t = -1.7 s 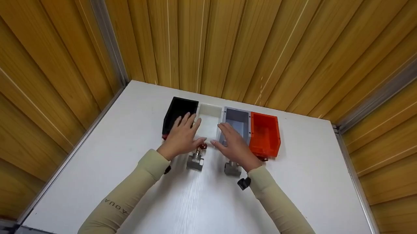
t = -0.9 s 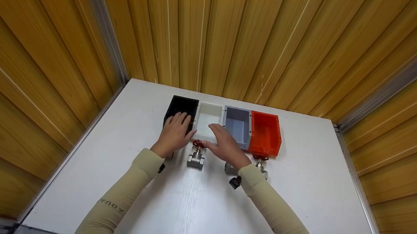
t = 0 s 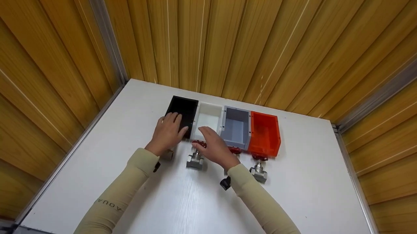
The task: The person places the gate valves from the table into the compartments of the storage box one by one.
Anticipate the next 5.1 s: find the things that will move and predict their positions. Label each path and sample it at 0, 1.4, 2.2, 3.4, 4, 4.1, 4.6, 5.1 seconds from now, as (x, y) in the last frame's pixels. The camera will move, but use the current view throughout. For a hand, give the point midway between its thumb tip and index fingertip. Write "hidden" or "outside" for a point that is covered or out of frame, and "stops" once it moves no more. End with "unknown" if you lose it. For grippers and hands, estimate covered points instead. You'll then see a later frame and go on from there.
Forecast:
left hand: (187, 123) (173, 120) (168, 122) stops
right hand: (199, 138) (184, 143) (177, 146) (172, 150) (170, 150) (170, 150) (171, 142) (170, 143)

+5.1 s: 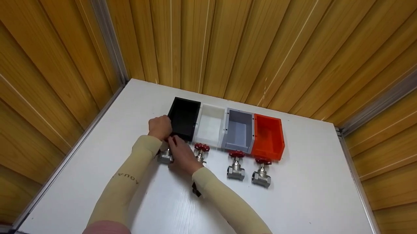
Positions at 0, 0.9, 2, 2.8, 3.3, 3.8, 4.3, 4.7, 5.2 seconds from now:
steel gate valve with red handwheel: (167, 152) (168, 152) (172, 150) (174, 143) (176, 137) (177, 134) (180, 131) (179, 129) (180, 127)
right hand: (172, 146) (176, 148) (179, 144) (180, 145) (182, 139) (182, 135) (185, 132) (185, 130) (186, 127)

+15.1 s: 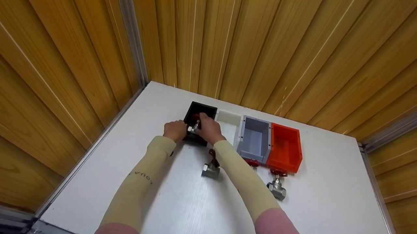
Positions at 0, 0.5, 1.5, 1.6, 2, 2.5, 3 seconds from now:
right hand: (201, 123) (201, 123) (205, 123) (206, 123) (209, 123) (212, 123) (213, 123)

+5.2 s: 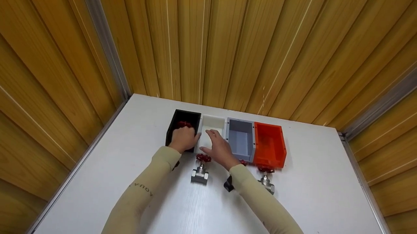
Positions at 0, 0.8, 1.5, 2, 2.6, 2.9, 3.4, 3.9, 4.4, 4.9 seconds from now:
right hand: (206, 141) (203, 160) (204, 169) (205, 171) (206, 171) (207, 171) (207, 171) (207, 171) (208, 170) (209, 167)

